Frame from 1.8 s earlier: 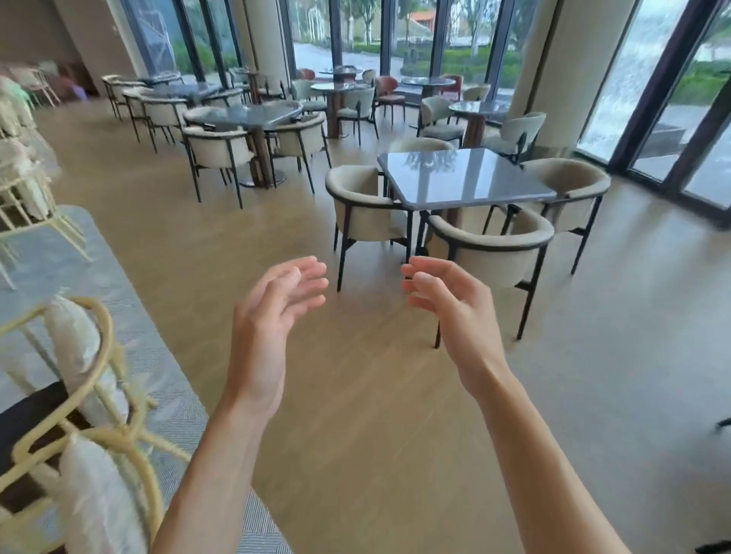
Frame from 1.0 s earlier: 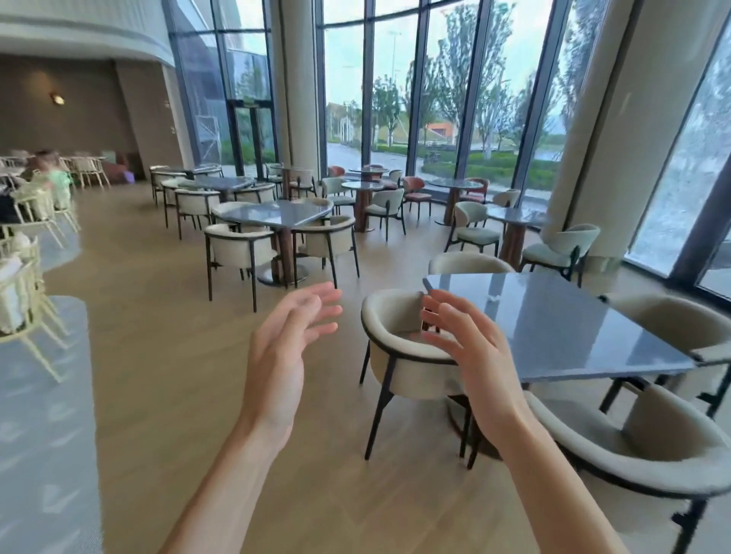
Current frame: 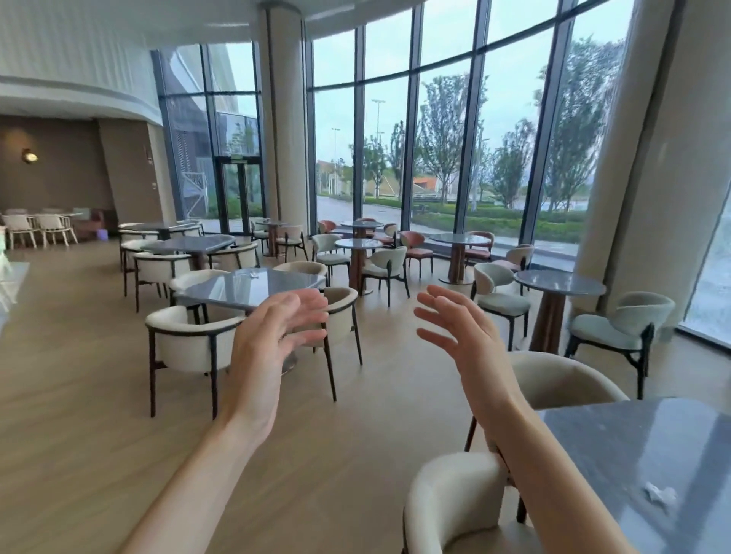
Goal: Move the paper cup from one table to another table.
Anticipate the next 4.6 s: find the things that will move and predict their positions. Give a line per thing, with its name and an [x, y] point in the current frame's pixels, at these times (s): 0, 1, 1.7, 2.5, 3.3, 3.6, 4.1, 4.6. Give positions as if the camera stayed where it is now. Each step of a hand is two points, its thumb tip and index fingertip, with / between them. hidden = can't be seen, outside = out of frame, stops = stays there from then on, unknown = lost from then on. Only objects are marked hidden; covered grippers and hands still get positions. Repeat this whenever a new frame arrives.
left hand: [293, 304]/[319, 297] [321, 236]/[327, 237] [345, 232]/[349, 234] [385, 227]/[387, 229] [383, 221]/[384, 223] [377, 219]/[378, 220] [364, 214]/[365, 214] [343, 210]/[345, 210]
right hand: [438, 300]/[422, 289] [372, 245]/[368, 242] [373, 233]/[373, 234] [412, 232]/[410, 231] [400, 222]/[398, 223] [391, 219]/[389, 220] [375, 215]/[373, 216] [355, 210]/[353, 211]

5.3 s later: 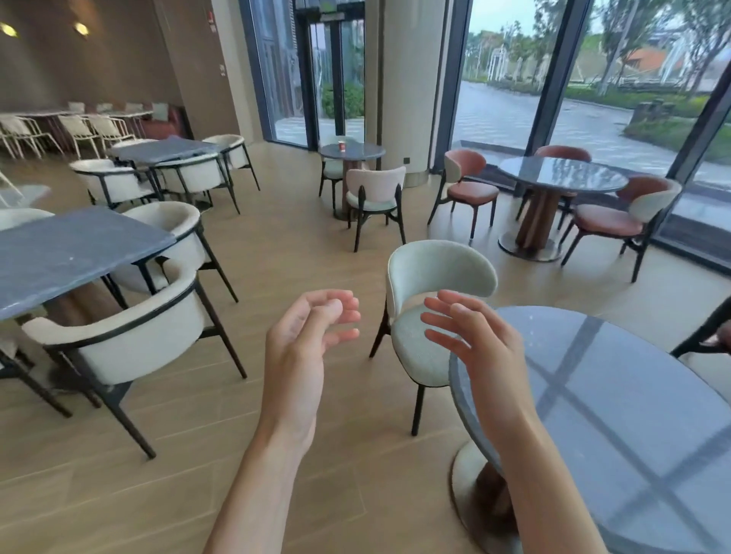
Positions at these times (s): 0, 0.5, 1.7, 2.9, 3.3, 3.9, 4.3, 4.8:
left hand: [334, 309]/[353, 305] [271, 182]/[283, 183] [313, 113]/[318, 115] [307, 102]/[309, 103] [312, 107]/[314, 107] [322, 106]/[324, 107] [333, 106]/[335, 106] [339, 125]/[341, 126]
right hand: [453, 310]/[435, 300] [337, 192]/[331, 188] [344, 121]/[342, 121] [327, 107]/[325, 106] [328, 110]/[326, 110] [335, 108]/[335, 108] [342, 111]/[344, 111] [342, 130]/[348, 130]

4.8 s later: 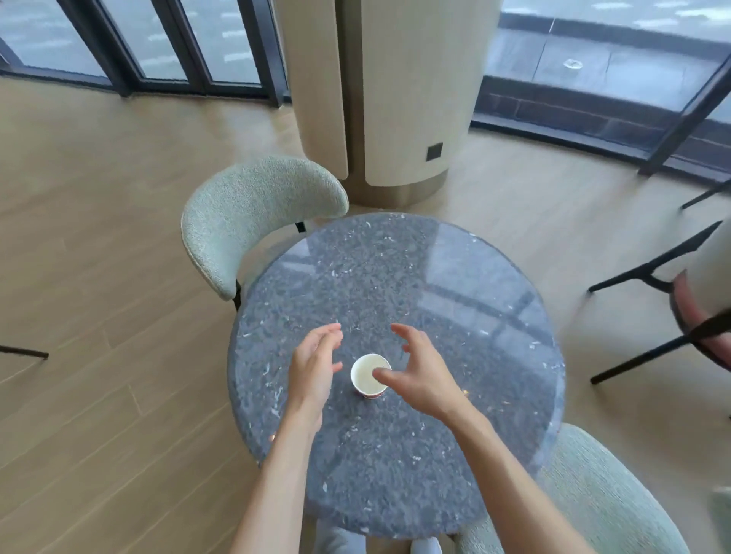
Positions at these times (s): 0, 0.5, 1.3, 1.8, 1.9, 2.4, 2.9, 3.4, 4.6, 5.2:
red paper cup with white inside: [370, 376] [373, 382] [538, 452] outside hidden hidden hidden hidden hidden hidden
left hand: [336, 334]/[344, 326] [368, 354]/[375, 352] [522, 401]/[538, 411] outside unknown
right hand: [376, 372]/[392, 325] [369, 401]/[386, 354] [502, 440]/[564, 445] unknown

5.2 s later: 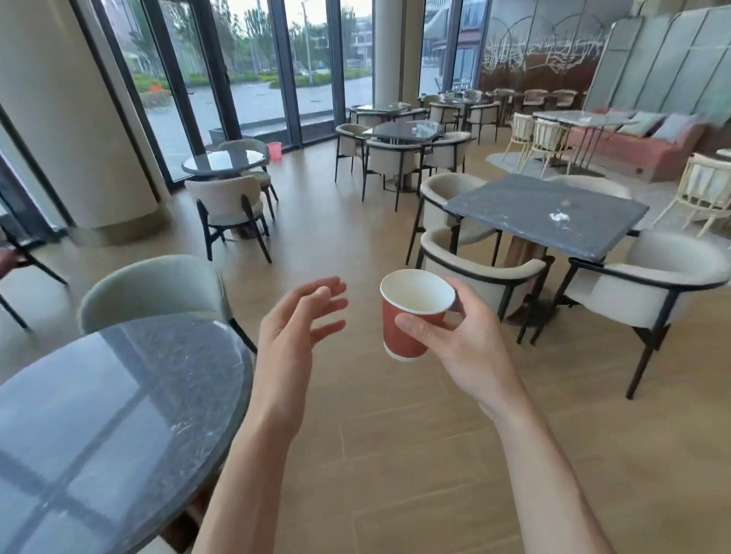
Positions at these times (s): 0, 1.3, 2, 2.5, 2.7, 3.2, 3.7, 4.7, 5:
red paper cup with white inside: [413, 313] [362, 143] [351, 123] [360, 114] [369, 113] [393, 105] [418, 99] [475, 95] [483, 94]
left hand: [323, 295]/[344, 285] [341, 132]/[346, 134] [334, 115]/[340, 117] [344, 108]/[349, 110] [354, 104]/[358, 107] [382, 97]/[386, 100] [408, 95]/[412, 96] [464, 95]/[467, 95] [475, 90]/[477, 91]
right hand: [395, 319]/[419, 277] [357, 142]/[366, 136] [347, 123]/[355, 118] [357, 113]/[365, 111] [365, 112]/[373, 110] [390, 106]/[397, 102] [414, 101]/[421, 97] [472, 95]/[478, 92] [480, 94]/[486, 92]

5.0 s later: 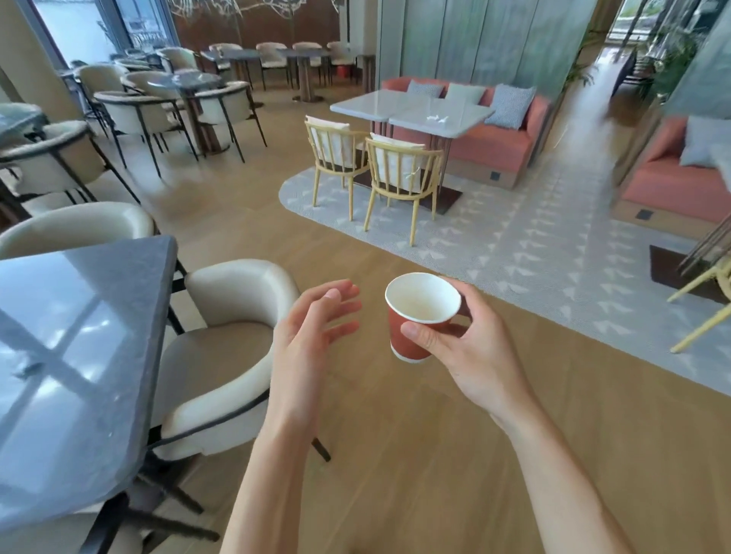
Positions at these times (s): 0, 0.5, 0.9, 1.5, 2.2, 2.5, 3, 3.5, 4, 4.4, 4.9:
red paper cup with white inside: [419, 315] [375, 185] [364, 112] [311, 78] [279, 60] [268, 51] [244, 47] [237, 48] [237, 36] [235, 31] [248, 32]
left hand: [331, 297]/[353, 289] [330, 180]/[343, 176] [319, 98]/[325, 98] [288, 68]/[292, 70] [259, 49]/[262, 51] [251, 42]/[254, 44] [223, 48]/[227, 47] [223, 47]/[226, 45] [225, 35]/[228, 34] [225, 27]/[229, 28] [239, 27]/[243, 29]
right hand: [402, 327]/[428, 281] [364, 190]/[380, 169] [359, 110]/[364, 103] [306, 78]/[312, 70] [276, 59]/[280, 56] [266, 50]/[269, 48] [242, 51]/[245, 43] [234, 49]/[239, 44] [234, 38]/[239, 33] [233, 33]/[237, 28] [246, 33]/[251, 29]

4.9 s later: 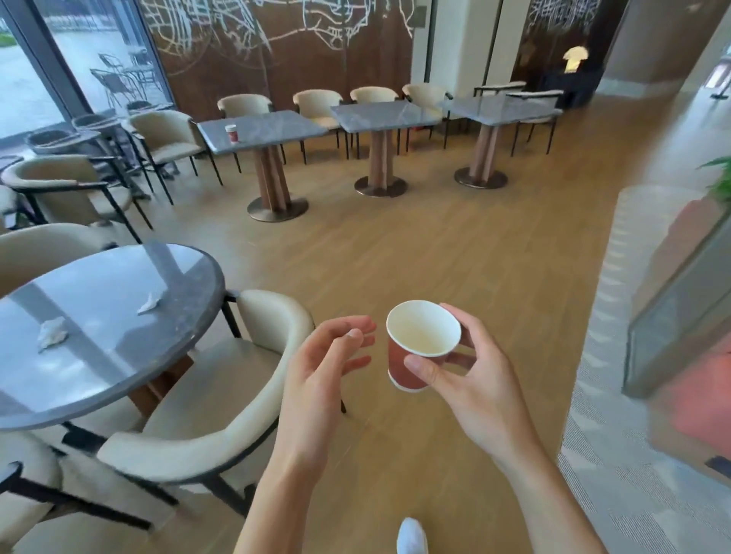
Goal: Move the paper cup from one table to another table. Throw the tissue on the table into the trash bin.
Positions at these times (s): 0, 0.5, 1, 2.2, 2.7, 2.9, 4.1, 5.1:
red paper cup with white inside: [420, 343] [382, 167] [333, 99] [282, 67] [257, 57] [249, 63] [229, 119] [229, 103]
left hand: [355, 336]/[375, 327] [343, 161]/[352, 159] [309, 93]/[315, 92] [274, 70]/[276, 65] [251, 62]/[251, 59] [242, 69]/[243, 65] [224, 119]/[226, 116] [204, 98]/[203, 97]
right hand: [407, 362]/[436, 309] [375, 175]/[389, 153] [328, 104]/[337, 90] [280, 78]/[281, 68] [257, 66]/[259, 60] [248, 74]/[248, 68] [230, 124]/[231, 122] [207, 97]/[202, 98]

